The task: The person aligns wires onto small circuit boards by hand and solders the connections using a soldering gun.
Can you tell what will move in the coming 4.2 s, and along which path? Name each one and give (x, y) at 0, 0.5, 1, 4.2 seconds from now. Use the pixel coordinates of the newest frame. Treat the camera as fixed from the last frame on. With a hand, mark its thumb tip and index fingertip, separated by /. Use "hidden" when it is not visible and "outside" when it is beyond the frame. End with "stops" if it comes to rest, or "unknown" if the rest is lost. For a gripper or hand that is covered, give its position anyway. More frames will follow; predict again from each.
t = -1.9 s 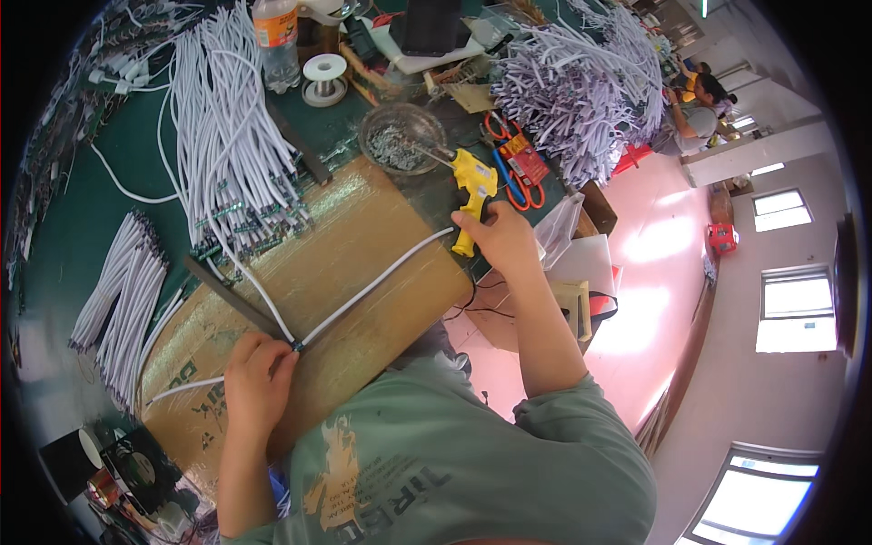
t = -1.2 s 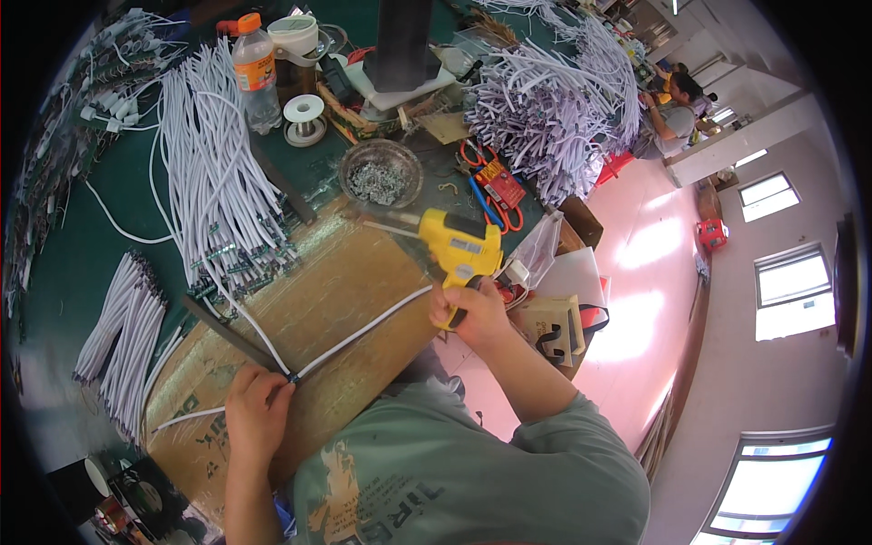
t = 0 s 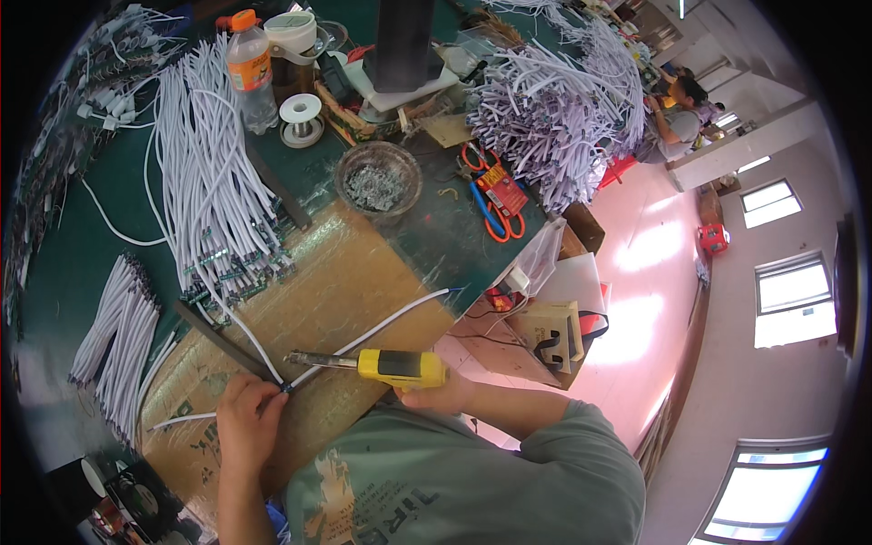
yellow soldering gun: (395, 367) (420, 355) (420, 366) (422, 363)
right hand: (402, 405)/(394, 388) (432, 394)/(410, 370) (433, 401)/(409, 379) (438, 396)/(404, 372)

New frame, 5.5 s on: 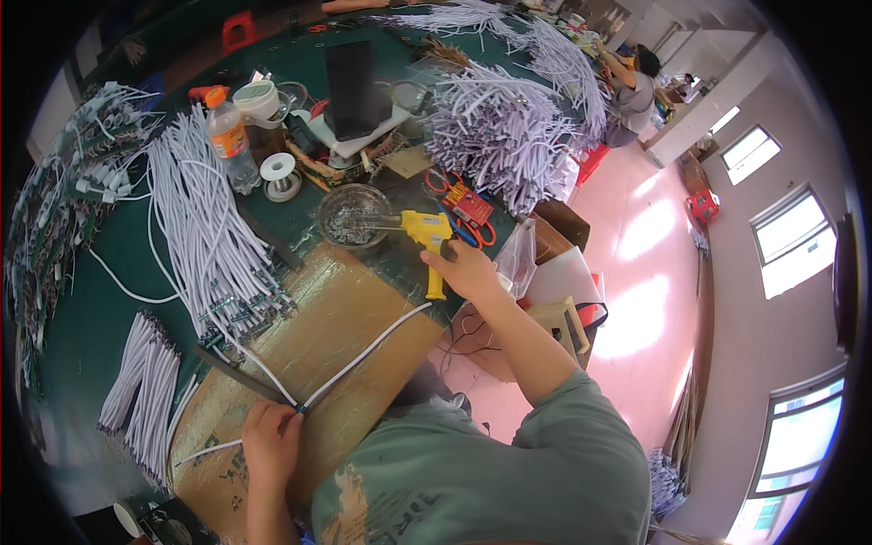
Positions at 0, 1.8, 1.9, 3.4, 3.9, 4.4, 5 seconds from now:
yellow soldering gun: (426, 232) (393, 249) (393, 249) (393, 249) (428, 232) (420, 248) (378, 376)
short white wire: (232, 443) hidden hidden (246, 482) (248, 484) (246, 488) (252, 478)
right hand: (423, 258)/(448, 256) (334, 411)/(314, 399) (330, 407)/(310, 396) (336, 361)/(326, 348) (432, 264)/(461, 254) (424, 298)/(428, 274) (400, 400)/(392, 380)

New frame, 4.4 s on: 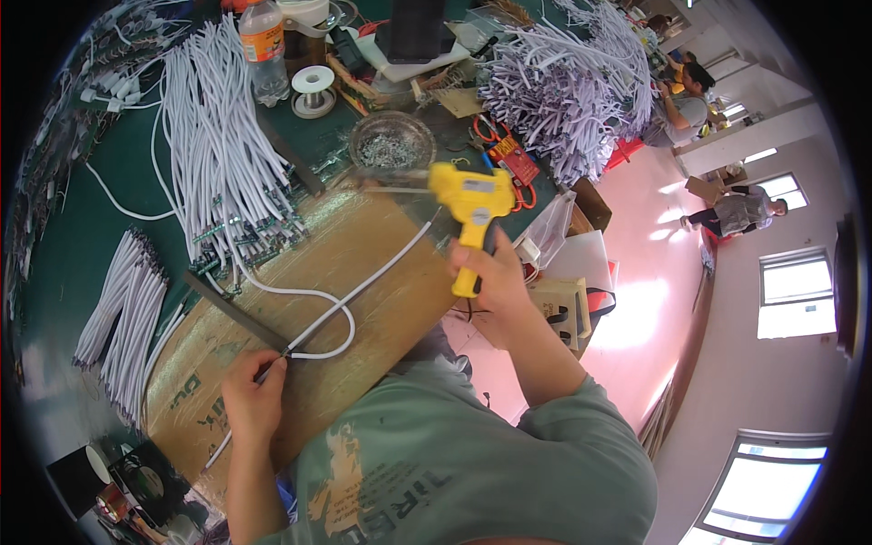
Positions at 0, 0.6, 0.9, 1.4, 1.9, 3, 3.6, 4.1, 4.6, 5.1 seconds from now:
yellow soldering gun: (469, 195) (400, 330) (412, 355) (420, 350) stops
short white wire: (226, 439) (233, 428) (237, 427) (238, 423) (240, 419) (238, 420) stops
right hand: (456, 250)/(462, 225) (412, 359)/(404, 334) (428, 390)/(426, 373) (438, 388)/(417, 357) stops

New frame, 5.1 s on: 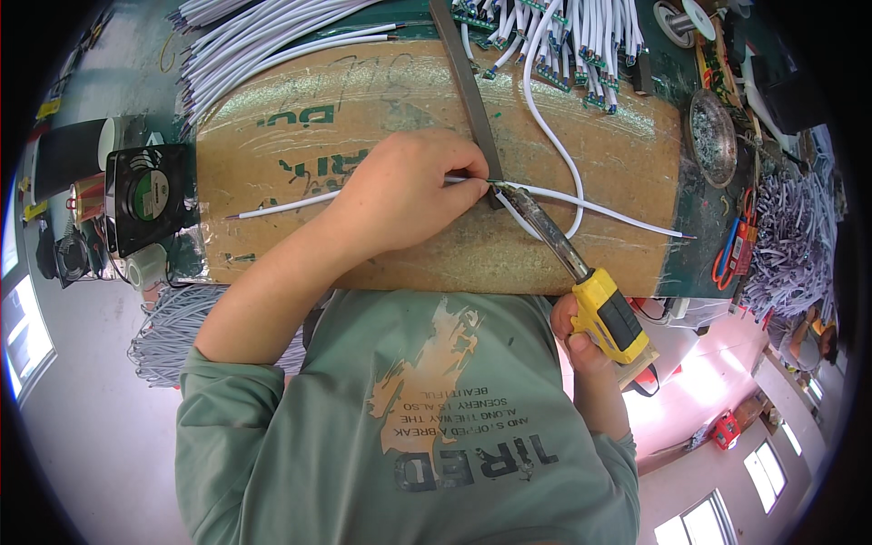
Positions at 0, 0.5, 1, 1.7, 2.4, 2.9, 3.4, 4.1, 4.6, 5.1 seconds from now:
yellow soldering gun: (605, 311) (605, 313) (690, 286) (724, 244) (714, 237) stops
branched white cable with small circuit board: (501, 189) (503, 188) (504, 187) (500, 189) (443, 160) (432, 152) (513, 189) (528, 186) (521, 194) (465, 180)
short white wire: (332, 195) (329, 196) (325, 197) (318, 201) hidden hidden (340, 194) (356, 182) (350, 191) (284, 207)
right hand: (564, 344)/(569, 305) (568, 344)/(568, 307) (667, 331)/(645, 262) (710, 263)/(700, 248) (537, 319)/(547, 300) (510, 300)/(526, 272) (432, 186)/(426, 160) (362, 209)/(348, 194) (385, 212)/(376, 197) (516, 280)/(520, 270)

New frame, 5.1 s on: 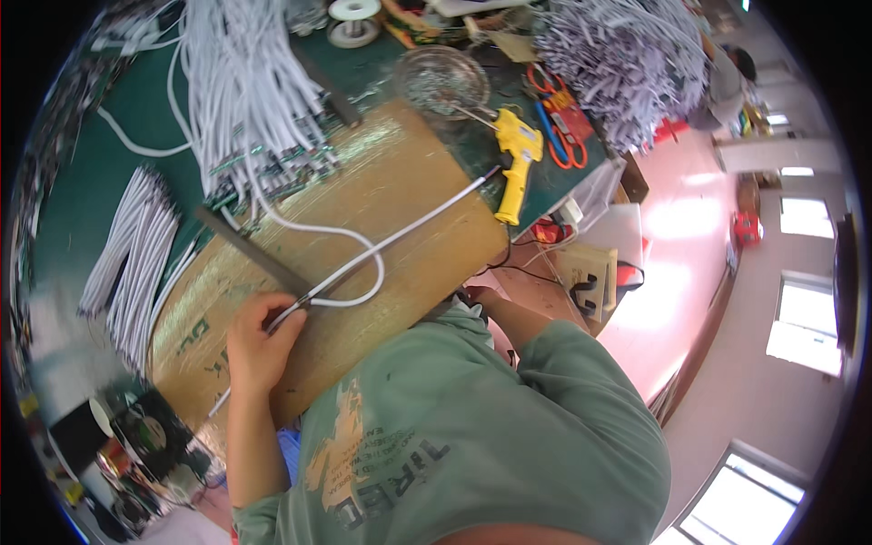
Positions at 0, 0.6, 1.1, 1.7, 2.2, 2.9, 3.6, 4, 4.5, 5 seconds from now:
branched white cable with small circuit board: (311, 296) (294, 296) (319, 289) (330, 302) (329, 306) (320, 292) (325, 305) (325, 308) (326, 315) (313, 303)
short white wire: (225, 395) (270, 316) (234, 395) (229, 386) (222, 383) (227, 384) (224, 378) (223, 376) (212, 389) hidden
left hand: (302, 317)/(293, 307) (284, 318)/(275, 302) (302, 310)/(295, 297) (306, 328)/(300, 315) (304, 330)/(296, 318) (298, 319)/(296, 309) (300, 327)/(293, 318) (302, 332)/(294, 322) (297, 335)/(287, 324) (391, 396)/(238, 264)
right hand: (457, 304)/(456, 293) (489, 342)/(485, 327) (486, 308)/(485, 301) (356, 292)/(337, 278) (348, 297)/(338, 284) (332, 291)/(336, 280) (343, 304)/(337, 289) (343, 304)/(337, 289) (349, 321)/(340, 299) (317, 341)/(300, 302)

